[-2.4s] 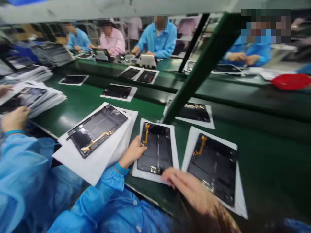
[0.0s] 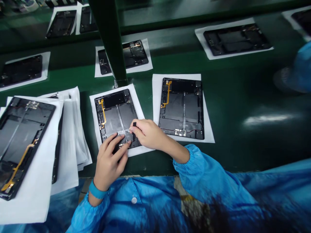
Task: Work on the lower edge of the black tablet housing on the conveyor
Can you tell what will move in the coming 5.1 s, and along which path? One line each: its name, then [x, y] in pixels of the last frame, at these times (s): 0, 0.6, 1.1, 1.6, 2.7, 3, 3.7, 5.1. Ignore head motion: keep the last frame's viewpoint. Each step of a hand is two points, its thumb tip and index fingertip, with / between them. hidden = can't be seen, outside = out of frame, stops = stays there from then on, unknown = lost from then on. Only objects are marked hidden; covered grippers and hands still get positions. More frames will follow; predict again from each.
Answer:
thin black pry tool: [134, 127] [137, 127] [136, 128] [137, 125] [138, 126] [137, 129] [133, 135] [133, 135]
right hand: [129, 127]/[131, 132] [133, 121]/[134, 128] [133, 123]/[133, 128] [133, 124]/[135, 128] [133, 126]/[135, 131] [133, 128]/[134, 134] [129, 135]/[130, 141] [128, 135]/[129, 141]

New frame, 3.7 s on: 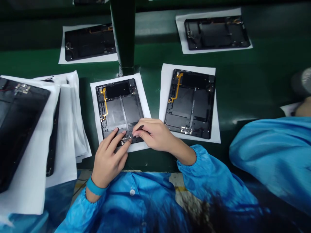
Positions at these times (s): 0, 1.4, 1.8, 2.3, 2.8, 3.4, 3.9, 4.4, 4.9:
thin black pry tool: [138, 129] [138, 130] [138, 131] [142, 129] [144, 127] [146, 125] [147, 124] [150, 122] [151, 125]
left hand: [124, 148]/[130, 141] [125, 148]/[131, 141] [125, 147]/[131, 140] [125, 147]/[130, 141] [125, 147]/[130, 141] [124, 147]/[130, 140] [124, 146]/[131, 140] [125, 146]/[132, 138] [124, 146]/[135, 135]
right hand: [134, 130]/[134, 136] [133, 130]/[133, 137] [133, 131]/[134, 138] [137, 129]/[137, 136] [138, 127]/[138, 134] [140, 126]/[139, 133] [143, 123]/[141, 130] [144, 122]/[144, 129] [144, 125]/[146, 132]

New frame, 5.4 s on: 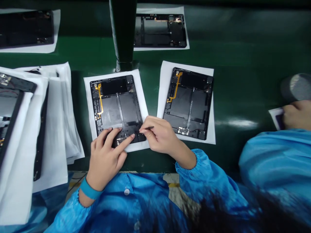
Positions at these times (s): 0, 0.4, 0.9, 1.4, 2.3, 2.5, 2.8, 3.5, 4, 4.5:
black tablet housing with orange flex cable: [116, 109] [116, 109] [116, 109] [116, 109] [116, 109] [116, 109] [114, 112] [110, 113] stops
thin black pry tool: [149, 128] [150, 127] [149, 127] [148, 128] [148, 128] [150, 127] [149, 129] [138, 136] [142, 131] [142, 129]
left hand: [119, 146]/[130, 136] [119, 146]/[131, 136] [119, 146]/[131, 136] [120, 146]/[130, 135] [120, 147]/[131, 136] [120, 146]/[131, 135] [112, 154]/[122, 143] [115, 152]/[125, 141] stops
right hand: [141, 128]/[143, 135] [142, 127]/[144, 134] [141, 127]/[142, 132] [140, 128]/[142, 134] [142, 127]/[145, 134] [143, 126]/[145, 133] [139, 129]/[140, 135] [130, 136]/[131, 141] [134, 132]/[135, 139] [136, 128]/[137, 136]

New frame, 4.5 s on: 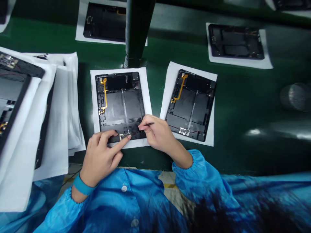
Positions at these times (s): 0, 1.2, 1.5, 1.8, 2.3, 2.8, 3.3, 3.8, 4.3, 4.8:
thin black pry tool: [148, 124] [151, 127] [153, 126] [157, 124] [144, 133] [126, 160] hidden hidden hidden hidden
left hand: [117, 146]/[129, 136] [114, 143]/[116, 137] [115, 141]/[111, 136] [113, 143]/[111, 138] [107, 147]/[108, 146] [101, 145]/[103, 141] [105, 145]/[108, 137] [107, 143]/[111, 139] stops
right hand: [143, 123]/[142, 131] [143, 125]/[145, 132] [145, 126]/[147, 132] [147, 123]/[149, 129] [136, 132]/[135, 136] [119, 154]/[113, 153] [119, 155]/[113, 151] [119, 154]/[115, 151] [121, 154]/[114, 152] [124, 151]/[114, 149]

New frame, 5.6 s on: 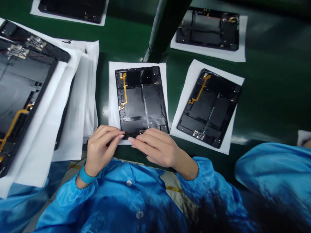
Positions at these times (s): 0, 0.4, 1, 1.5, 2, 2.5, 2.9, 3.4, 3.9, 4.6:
thin black pry tool: hidden hidden hidden [137, 136] [133, 136] [133, 136] [133, 137] [134, 137] [131, 136] [129, 136]
left hand: [121, 134]/[124, 134] [122, 134]/[125, 134] [122, 134]/[123, 136] [121, 134]/[123, 136] [119, 136]/[121, 137] [119, 135]/[122, 136] [121, 137]/[123, 138] [118, 134]/[120, 135] [110, 133]/[113, 131] [110, 132]/[114, 130]
right hand: [136, 146]/[129, 141] [137, 145]/[129, 141] [137, 145]/[131, 141] [137, 133]/[128, 133] [126, 133]/[125, 136] [126, 134]/[125, 136] [126, 134]/[125, 137] [128, 134]/[126, 138] [126, 135]/[124, 137] [124, 134]/[123, 137]

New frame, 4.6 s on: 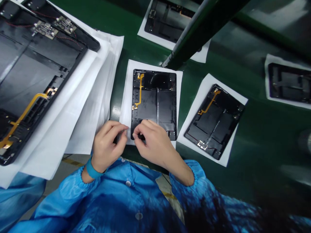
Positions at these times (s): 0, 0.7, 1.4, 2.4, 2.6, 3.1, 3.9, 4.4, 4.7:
left hand: [124, 131]/[128, 129] [128, 133]/[130, 133] [129, 134]/[133, 134] [126, 131]/[130, 131] [128, 133]/[130, 132] [129, 134]/[131, 134] [130, 134]/[132, 134] stops

